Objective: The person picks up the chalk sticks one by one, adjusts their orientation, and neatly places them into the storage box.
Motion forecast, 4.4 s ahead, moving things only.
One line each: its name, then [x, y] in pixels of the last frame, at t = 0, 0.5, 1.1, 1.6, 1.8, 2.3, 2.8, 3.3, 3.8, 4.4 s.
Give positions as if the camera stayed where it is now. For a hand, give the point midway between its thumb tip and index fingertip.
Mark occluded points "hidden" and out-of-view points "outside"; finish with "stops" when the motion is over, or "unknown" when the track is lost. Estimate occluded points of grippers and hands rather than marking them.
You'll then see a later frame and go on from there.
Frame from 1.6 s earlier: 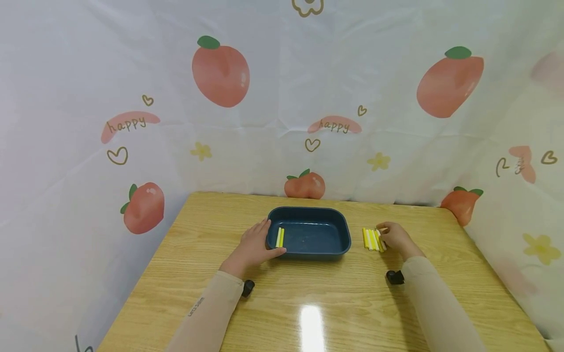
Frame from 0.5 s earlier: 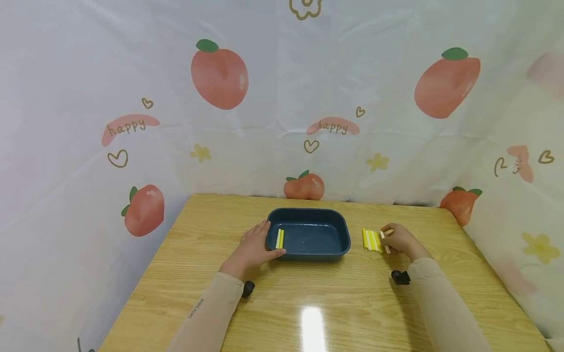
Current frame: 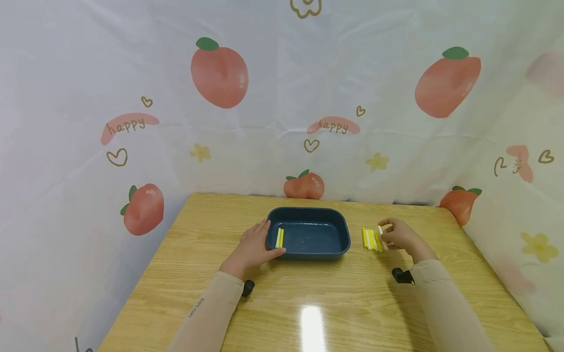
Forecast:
white chalk stick: [382, 238] [377, 231] [363, 223] [346, 221] [338, 220] [319, 220] [305, 225] [297, 231] [295, 236] [285, 238]
right hand: [379, 231] [373, 225] [359, 218] [342, 215] [334, 214] [316, 213] [301, 219] [293, 226] [291, 232] [289, 232]

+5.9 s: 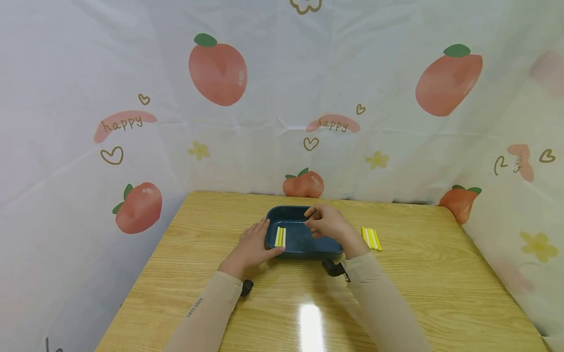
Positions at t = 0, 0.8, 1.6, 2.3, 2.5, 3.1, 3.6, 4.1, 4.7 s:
right hand: [303, 221] [327, 216] [361, 218] [377, 224] [378, 228] [376, 233] [376, 235] [377, 238] [379, 241]

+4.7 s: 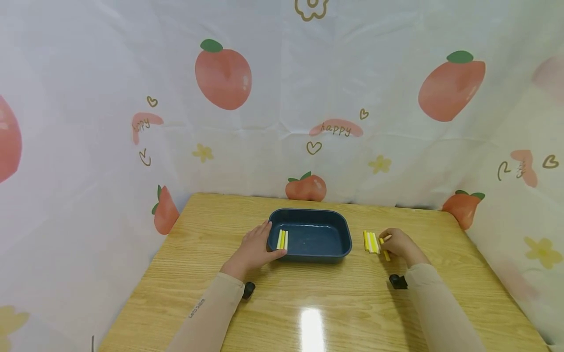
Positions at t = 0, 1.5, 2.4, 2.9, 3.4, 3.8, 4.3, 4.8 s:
yellow chalk stick: [385, 248] [385, 236] [363, 225] [344, 222] [326, 224] [315, 228] [307, 234] [301, 238]
right hand: [381, 244] [380, 230] [358, 218] [340, 215] [323, 216] [311, 221] [302, 228] [296, 234]

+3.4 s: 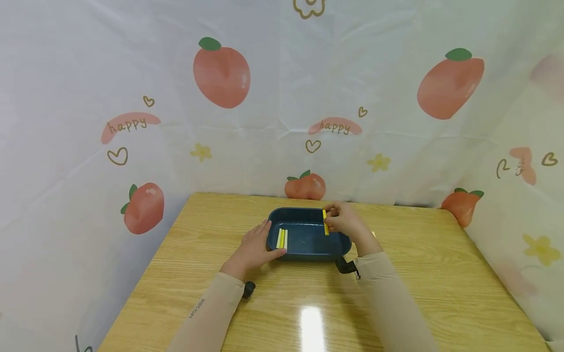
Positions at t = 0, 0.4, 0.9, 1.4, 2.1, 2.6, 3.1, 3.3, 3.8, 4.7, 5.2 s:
yellow chalk stick: [325, 222] [314, 227] [306, 233] [300, 236] [289, 240] stops
right hand: [322, 214] [310, 220] [301, 227] [295, 233] [292, 233] [294, 231] [298, 226] [300, 224] [310, 223] [331, 221] [348, 224]

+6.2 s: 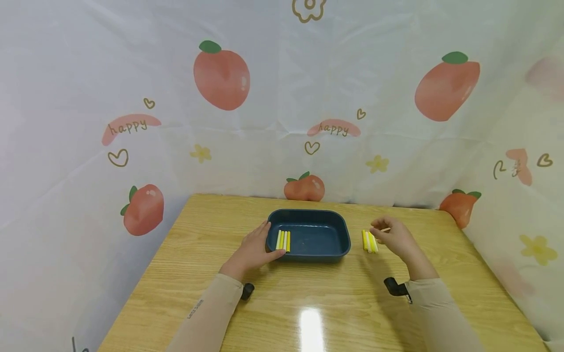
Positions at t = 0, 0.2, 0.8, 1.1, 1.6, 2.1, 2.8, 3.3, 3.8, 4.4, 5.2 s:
pale yellow chalk stick: [375, 242] [375, 242] [375, 242] [375, 242] [374, 243] [375, 243] [376, 244] [379, 246] [382, 244] [383, 240] [377, 227]
right hand: [369, 229] [370, 228] [372, 230] [373, 231] [374, 234] [373, 235] [373, 239] [374, 241] [377, 237] [379, 234] [373, 220]

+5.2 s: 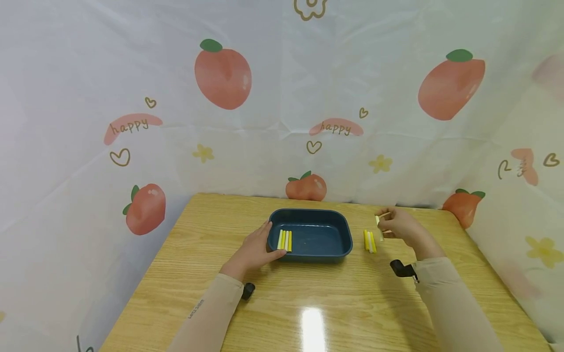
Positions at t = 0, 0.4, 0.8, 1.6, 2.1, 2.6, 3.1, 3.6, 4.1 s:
pale yellow chalk stick: [380, 228] [371, 219] [361, 215] [329, 217] [315, 224] [307, 232] [303, 235] [301, 237] [293, 239]
right hand: [375, 220] [367, 211] [357, 208] [326, 210] [312, 218] [303, 224] [299, 230] stops

